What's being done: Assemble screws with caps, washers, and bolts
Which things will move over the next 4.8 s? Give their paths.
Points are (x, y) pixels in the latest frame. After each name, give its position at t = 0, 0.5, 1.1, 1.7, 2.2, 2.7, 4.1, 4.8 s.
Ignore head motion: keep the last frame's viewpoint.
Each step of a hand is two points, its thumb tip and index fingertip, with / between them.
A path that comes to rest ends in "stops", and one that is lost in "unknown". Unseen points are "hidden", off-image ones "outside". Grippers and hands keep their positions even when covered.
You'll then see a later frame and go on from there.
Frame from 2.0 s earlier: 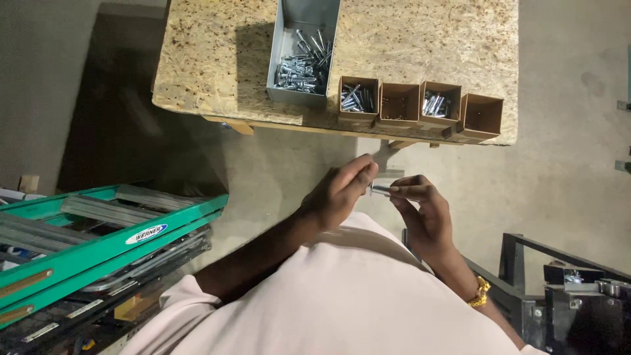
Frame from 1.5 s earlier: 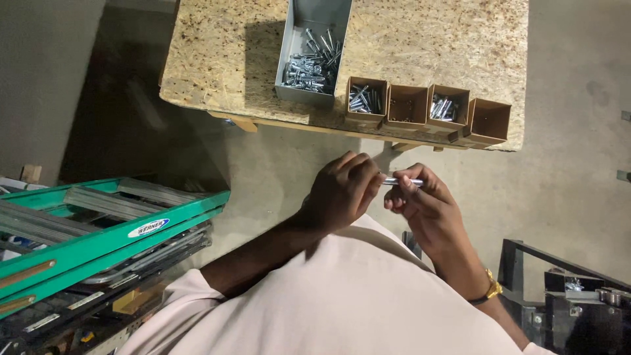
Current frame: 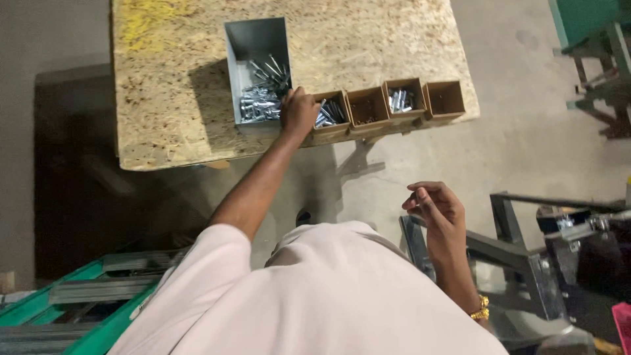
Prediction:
silver threaded bolt: hidden hidden (456, 207) (515, 223) (530, 224) (499, 213) (593, 267) (553, 258)
silver metal sleeve: hidden hidden hidden hidden hidden (491, 210) (593, 269) (554, 259)
left hand: (316, 106)/(309, 105) (324, 97)/(317, 98) (459, 217)/(465, 202) (385, 94)/(382, 99) (418, 84)/(427, 76) (514, 223)/(514, 216) (414, 94)/(413, 99) (488, 134)/(497, 144)
right hand: (420, 190)/(410, 188) (449, 202)/(437, 200) (470, 197)/(455, 202) (531, 231)/(507, 221) (546, 228)/(520, 224) (511, 206)/(490, 207) (606, 261)/(586, 267) (569, 255)/(554, 265)

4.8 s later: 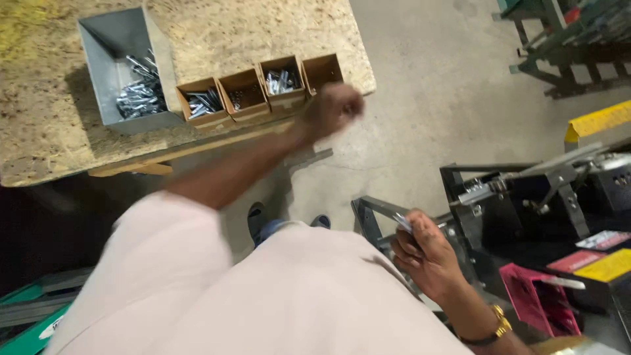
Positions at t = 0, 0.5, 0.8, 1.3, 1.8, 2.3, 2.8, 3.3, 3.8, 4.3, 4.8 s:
silver threaded bolt: (405, 224) (338, 194) (323, 184) (320, 195) (343, 212) (346, 193) (297, 207) (221, 240) (172, 271) (173, 273) (180, 266)
silver metal sleeve: (406, 225) hidden hidden hidden hidden hidden hidden (243, 230) (201, 257) (200, 259) (212, 250)
flat metal washer: hidden (333, 195) (313, 186) (321, 193) (345, 211) (348, 192) (295, 207) (234, 227) (194, 257) (189, 256) (201, 247)
small silver nut: hidden hidden hidden hidden hidden (284, 103) (256, 225) (182, 252) (124, 292) (121, 287) (119, 286)
left hand: (352, 104)/(358, 114) (324, 209)/(323, 206) (295, 216)/(300, 204) (246, 109)/(241, 109) (263, 94)/(268, 96) (286, 105)/(287, 99) (261, 231)/(254, 221) (181, 260)/(177, 244) (134, 298)/(119, 288) (128, 291)/(115, 280) (134, 292)/(115, 284)
right hand: (417, 220)/(408, 231) (354, 193)/(339, 196) (336, 183)/(315, 192) (330, 193)/(311, 199) (344, 217)/(333, 218) (353, 200)/(340, 201) (300, 198)/(298, 205) (249, 220)/(247, 229) (207, 247)/(207, 254) (212, 253)/(207, 253) (224, 245)/(219, 242)

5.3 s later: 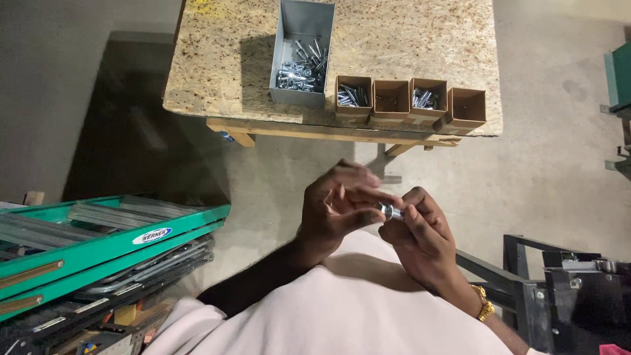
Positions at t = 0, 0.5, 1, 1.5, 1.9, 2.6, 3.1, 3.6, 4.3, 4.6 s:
silver threaded bolt: (394, 212) (395, 208) (395, 203) (399, 204) (403, 201) (420, 202) (437, 209) (433, 209) (338, 123) (305, 75)
silver metal sleeve: (395, 213) (399, 209) (397, 204) (400, 206) (404, 202) (421, 203) (435, 207) (431, 208) (336, 121) hidden
flat metal washer: (387, 210) (392, 207) (392, 200) (394, 199) (398, 196) (414, 199) (425, 200) (421, 202) hidden hidden
small silver nut: (384, 209) (387, 206) (391, 199) (392, 198) (398, 194) (413, 197) (423, 200) (421, 203) hidden hidden
left hand: (385, 218)/(377, 180) (370, 199)/(370, 170) (390, 206)/(373, 175) (398, 210)/(380, 171) (399, 205)/(382, 175) (412, 201)/(402, 180) (425, 205)/(408, 191) (423, 212)/(403, 184) (322, 117)/(327, 107) (304, 73)/(296, 74)
right hand: (411, 209)/(401, 214) (412, 202)/(404, 211) (408, 200)/(401, 208) (412, 198)/(405, 205) (415, 197)/(409, 203) (429, 202)/(421, 213) (435, 216)/(426, 214) (431, 214)/(421, 211) (375, 157)/(381, 141) (379, 174)/(371, 170)

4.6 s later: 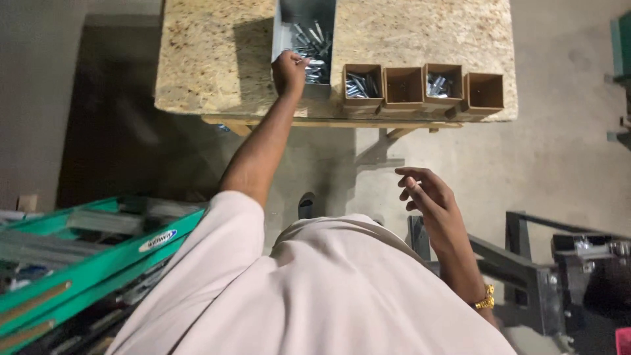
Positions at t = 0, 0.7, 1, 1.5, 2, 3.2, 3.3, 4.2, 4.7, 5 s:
silver threaded bolt: hidden hidden (436, 145) (505, 210) (539, 232) (478, 181) (487, 183) (612, 279) (601, 250) (543, 195)
silver metal sleeve: hidden hidden hidden hidden (441, 76) (481, 171) (487, 185) (613, 282) (602, 253) (543, 198)
left hand: (308, 59)/(300, 61) (351, 80)/(356, 85) (435, 155)/(436, 133) (428, 91)/(438, 91) (438, 81)/(442, 72) (490, 214)/(518, 167) (508, 195)/(532, 161) (452, 92)/(450, 99) (493, 94)/(498, 98) (568, 184)/(567, 176)
right hand: (407, 180)/(396, 174) (464, 198)/(447, 193) (473, 192)/(468, 175) (514, 214)/(492, 226) (549, 236)/(519, 235) (486, 181)/(470, 183) (499, 191)/(482, 191) (620, 282)/(615, 274) (612, 252)/(602, 271) (555, 198)/(548, 188)

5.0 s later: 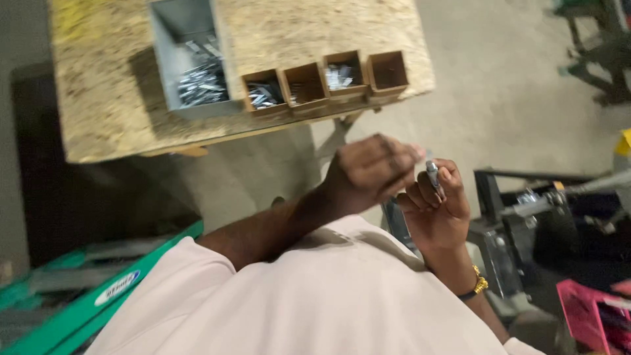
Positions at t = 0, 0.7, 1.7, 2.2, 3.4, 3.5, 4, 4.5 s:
silver threaded bolt: (433, 175) (384, 167) (436, 214) (410, 201) (320, 220) (317, 222) (291, 231) (258, 249)
flat metal washer: (426, 155) (377, 168) (435, 213) (409, 200) (324, 212) (321, 215) (297, 222) (264, 241)
small silver nut: hidden hidden hidden hidden (308, 230) (304, 232) (273, 241) (240, 260)
left hand: (424, 171)/(422, 163) (359, 183)/(370, 180) (313, 83)/(315, 88) (339, 97)/(341, 93) (315, 234)/(305, 226) (311, 238)/(300, 231) (277, 247)/(267, 239) (245, 266)/(235, 257)
right hand: (445, 175)/(435, 167) (395, 170)/(385, 158) (444, 217)/(445, 205) (413, 204)/(413, 191) (326, 214)/(323, 203) (321, 218)/(318, 207) (300, 220)/(293, 211) (270, 238)/(268, 232)

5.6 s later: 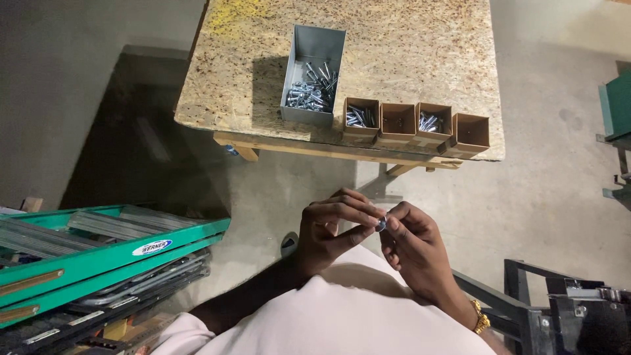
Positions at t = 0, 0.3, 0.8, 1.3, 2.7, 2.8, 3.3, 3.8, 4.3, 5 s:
silver threaded bolt: (383, 223) (382, 224) (381, 217) (383, 215) (381, 210) (382, 210) (375, 210) (302, 101) hidden hidden
flat metal washer: (382, 224) (379, 225) (380, 216) (381, 214) (381, 210) (382, 210) (376, 209) hidden hidden hidden
small silver nut: (379, 224) (377, 225) (377, 215) (378, 214) (377, 210) (377, 209) (371, 209) hidden hidden hidden
left hand: (376, 230)/(375, 226) (371, 228)/(382, 217) (381, 229)/(373, 190) (379, 222)/(383, 195) (380, 218)/(367, 197) (382, 217)/(368, 198) (381, 220)/(376, 202) (307, 102)/(306, 102) (321, 91)/(311, 82) (367, 117)/(372, 115)
right hand: (390, 218)/(389, 231) (389, 221)/(388, 222) (390, 208)/(390, 219) (392, 209)/(393, 220) (385, 211)/(381, 218) (388, 210)/(383, 219) (383, 206)/(378, 214) (410, 203)/(398, 197) (446, 225)/(433, 225) (483, 242)/(470, 243)

